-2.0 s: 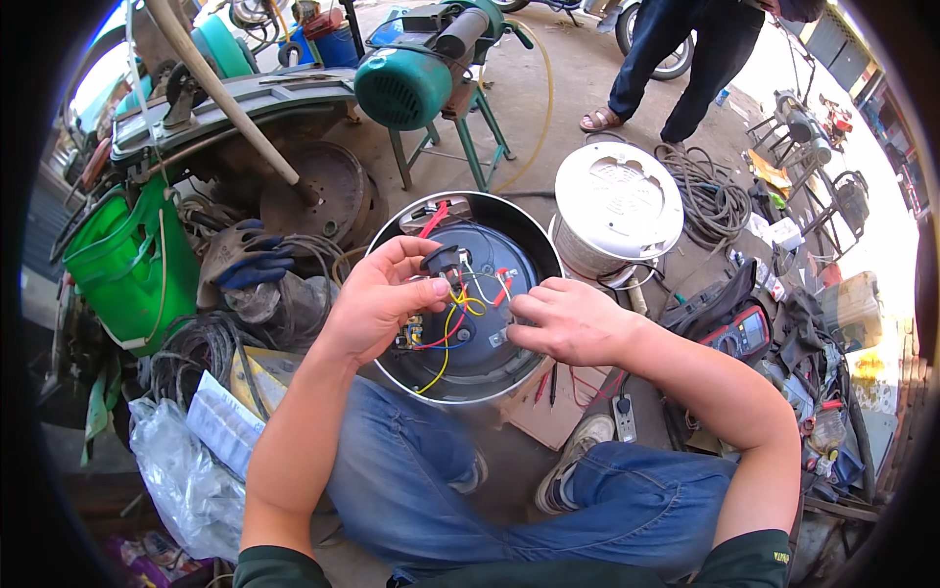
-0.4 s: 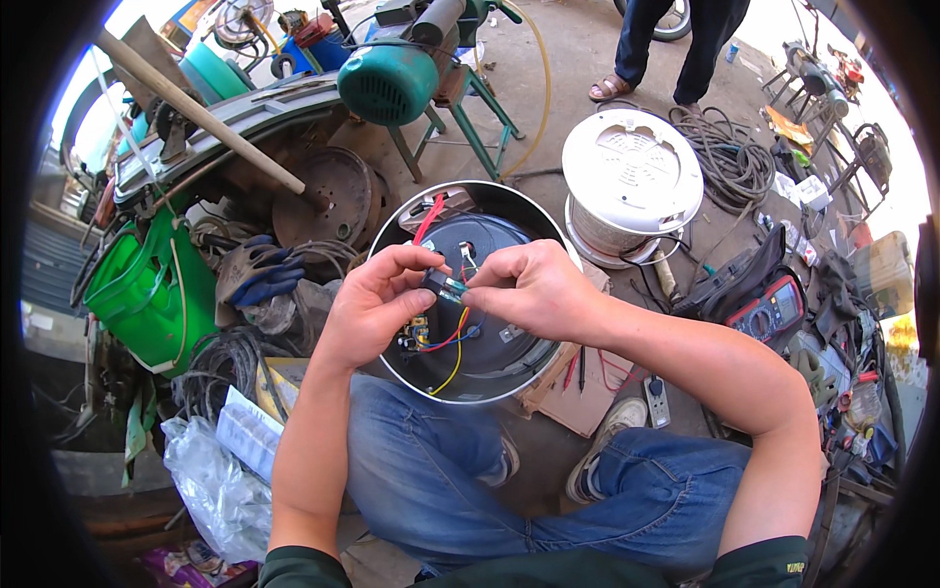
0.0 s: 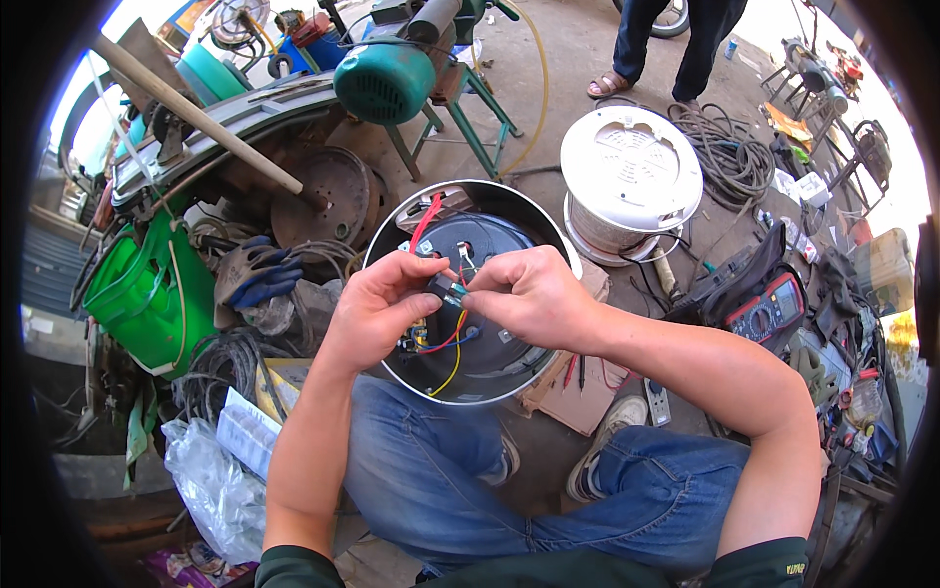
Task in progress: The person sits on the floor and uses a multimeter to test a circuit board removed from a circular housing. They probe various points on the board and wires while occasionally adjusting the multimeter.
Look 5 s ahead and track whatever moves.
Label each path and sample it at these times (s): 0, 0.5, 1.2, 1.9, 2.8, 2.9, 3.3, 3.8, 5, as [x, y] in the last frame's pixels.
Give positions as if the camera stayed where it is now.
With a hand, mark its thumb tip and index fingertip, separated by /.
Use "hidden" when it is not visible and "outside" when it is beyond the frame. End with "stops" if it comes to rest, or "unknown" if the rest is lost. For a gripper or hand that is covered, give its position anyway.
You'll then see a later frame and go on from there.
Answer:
black power socket with wires: [444, 287] [458, 263] [473, 267] [482, 250] [490, 239] [512, 232] [549, 208] [575, 208] [561, 234]
small circuit board: [416, 337] [416, 337] [416, 337] [416, 337] [416, 337] [416, 337] [410, 315] [427, 313] [435, 321]
black plastic circuit board holder: hidden hidden hidden hidden hidden hidden [401, 304] [418, 297] [420, 295]
left hand: [435, 305]/[442, 269] [466, 287]/[458, 249] [464, 283]/[461, 279] [469, 260]/[460, 242] [440, 264]/[438, 245] [421, 274]/[419, 252] [422, 342]/[406, 282] [417, 319]/[409, 281] [422, 339]/[439, 288]
right hand: [471, 303]/[472, 301] [480, 275]/[480, 276] [482, 277]/[488, 274] [486, 257]/[490, 259] [472, 269]/[483, 269] [489, 250]/[501, 256] [520, 244]/[531, 255] [547, 245]/[557, 259] [539, 284]/[572, 283]

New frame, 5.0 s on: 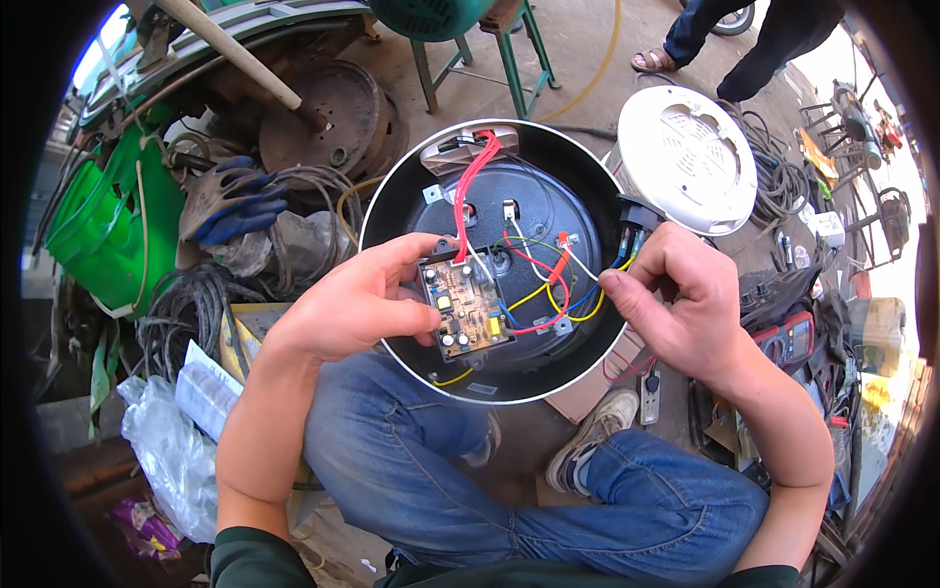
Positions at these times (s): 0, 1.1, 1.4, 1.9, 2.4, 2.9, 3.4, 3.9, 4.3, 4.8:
black power socket with wires: [636, 222] [657, 254] stops
small circuit board: [466, 304] [466, 297] [466, 295] [459, 296] [458, 294] [454, 292] [419, 279] [330, 204] [416, 260] [427, 262]
teal cordless drill: hidden hidden hidden hidden hidden hidden hidden [613, 482] [611, 481] [713, 500]
black plastic circuit board holder: [442, 260] [442, 259] [442, 257] [436, 261] [436, 259] [434, 256] [410, 245] [414, 235] [418, 226] [421, 235]
small brush with blue handle: hidden hidden hidden hidden hidden hidden hidden [621, 533] [598, 536] [598, 536]
left hand: [440, 321]/[465, 254] [438, 320]/[465, 248] [438, 321]/[464, 248] [430, 318]/[459, 249] [424, 315]/[456, 250] [422, 313]/[452, 248] [411, 253]/[433, 212] [316, 191]/[345, 174] [431, 295]/[434, 230] [465, 311]/[446, 243]
right hand: [607, 281]/[644, 289] [553, 338]/[551, 316] [535, 349]/[540, 325] [529, 350]/[528, 331] [531, 347]/[528, 324] [528, 343]/[524, 330] [704, 281]/[702, 253] [614, 521]/[626, 519] [596, 504]/[625, 486] [665, 524]/[687, 487]

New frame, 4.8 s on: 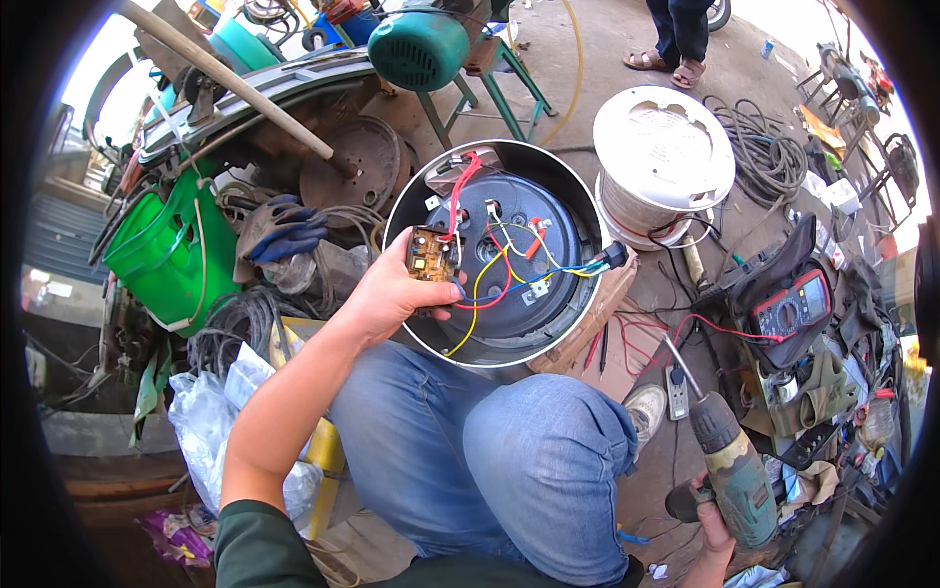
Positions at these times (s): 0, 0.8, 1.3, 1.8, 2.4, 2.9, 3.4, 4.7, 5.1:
small circuit board: [432, 256] [442, 256] [447, 257] [446, 254] [448, 255] [445, 253] [422, 250] [428, 233] [425, 222]
teal cordless drill: [736, 473] [614, 356] [610, 352] [613, 348] [618, 346] [625, 336] [750, 406] [636, 492] [636, 492]
black plastic circuit board holder: [426, 235] [429, 245] [433, 246] [434, 243] [434, 244] [431, 243] hidden [409, 231] [412, 217]
left hand: [463, 290]/[449, 242] [469, 290]/[458, 245] [469, 292]/[461, 243] [464, 291]/[459, 237] [468, 291]/[460, 245] [470, 287]/[463, 239] [445, 277]/[441, 240] [439, 271]/[435, 212] [431, 254]/[429, 199]
right hand: [690, 508]/[713, 469] [586, 403]/[613, 333] [592, 394]/[612, 317] [597, 390]/[607, 304] [596, 397]/[612, 316] [605, 394]/[626, 306] [719, 474]/[744, 388] [483, 212]/[458, 220] [476, 216]/[448, 219]

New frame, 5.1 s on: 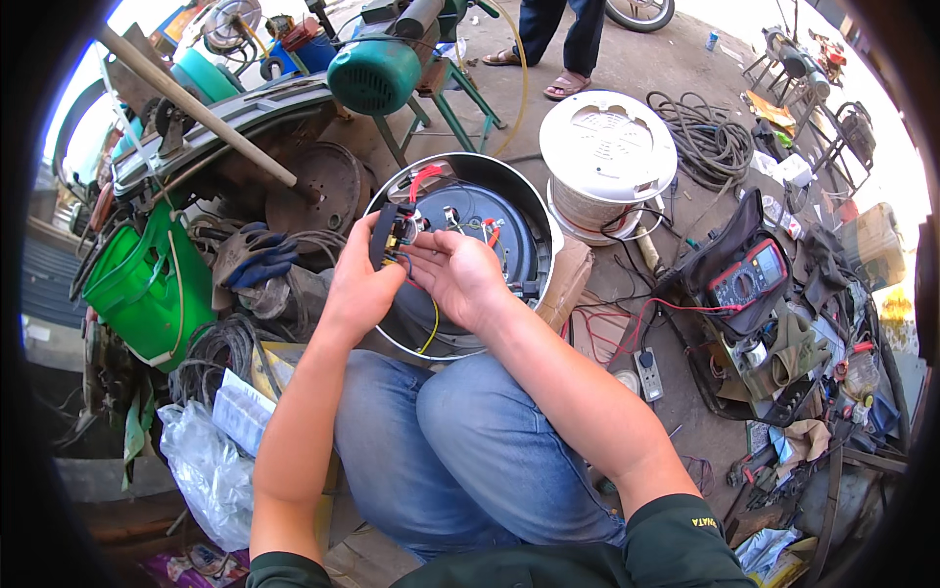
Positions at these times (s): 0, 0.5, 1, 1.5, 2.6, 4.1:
small circuit board: [394, 238] [346, 252] [336, 250] [346, 255] [327, 252] [399, 269]
black plastic circuit board holder: [382, 235] [337, 232] hidden hidden hidden [385, 256]
left hand: [401, 267]/[396, 217] [342, 270]/[351, 239] [335, 267]/[344, 240] [342, 275]/[353, 249] [325, 266]/[333, 244] [380, 243]/[406, 233]
right hand: [439, 229]/[414, 234] [709, 387]/[705, 391] [666, 415]/[670, 413] [665, 395]/[668, 397] [668, 400]/[674, 399] [422, 283]/[438, 286]

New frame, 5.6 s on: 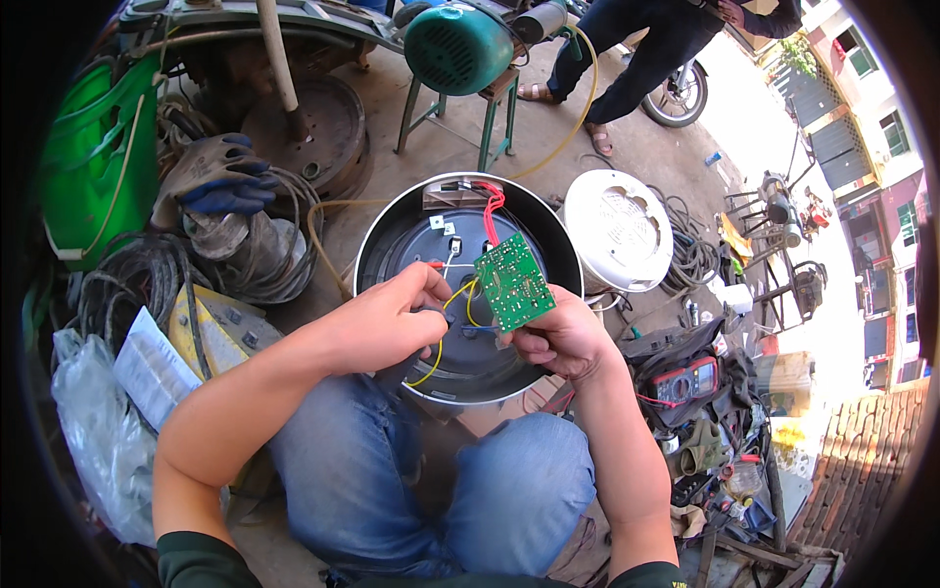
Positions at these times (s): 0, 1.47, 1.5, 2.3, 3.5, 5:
small circuit board: [514, 282] [393, 259] [398, 264] [349, 258] [377, 258] [520, 286]
black plastic circuit board holder: hidden [653, 430] [637, 432] [583, 494] hidden hidden
left hand: [455, 323]/[445, 297] [398, 287]/[401, 244] [399, 295]/[402, 247] [332, 197]/[381, 221] [367, 194]/[404, 236] [493, 245]/[497, 269]
right hand: [509, 310]/[499, 304] [610, 451]/[614, 409] [614, 450]/[616, 425] [570, 494]/[590, 500] [543, 481]/[552, 446] [561, 296]/[538, 290]

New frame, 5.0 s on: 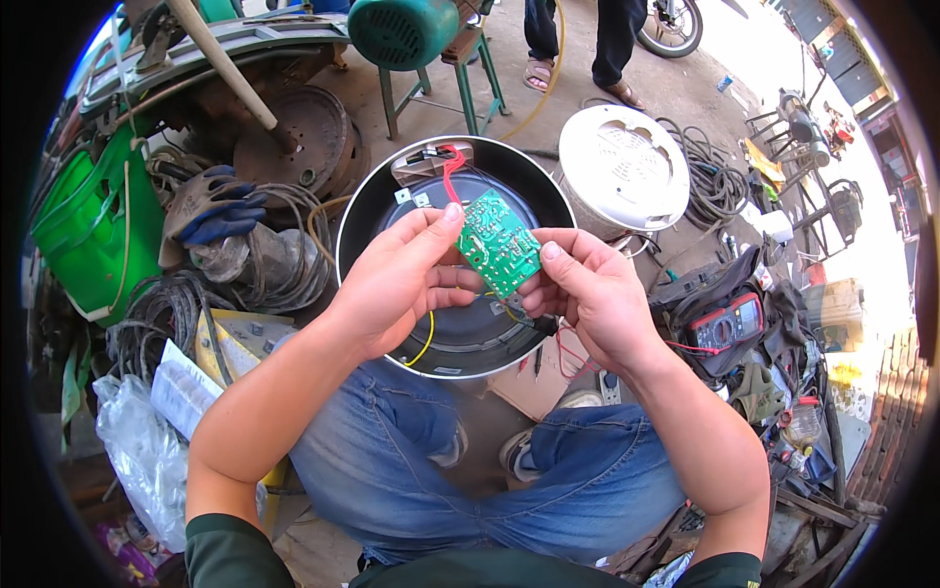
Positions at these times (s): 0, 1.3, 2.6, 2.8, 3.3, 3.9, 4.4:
small circuit board: [496, 243] [483, 242] [448, 258] [456, 263] [490, 262] [503, 280] [504, 280]
red and black multimeter probes: [532, 360] [532, 360] [536, 354] [606, 363] [673, 452] [677, 357] [624, 342]
left hand: [452, 205]/[469, 229] [468, 285]/[460, 212] [455, 302]/[413, 219] [461, 304]/[424, 223] [472, 309]/[461, 230] [481, 326]/[478, 249] [481, 323]/[478, 250]
right hand: [545, 245]/[524, 244] [776, 369]/[768, 368] [529, 344]/[535, 346] [598, 357]/[602, 363] [697, 447]/[671, 450] [683, 336]/[670, 310] [634, 339]/[634, 310]

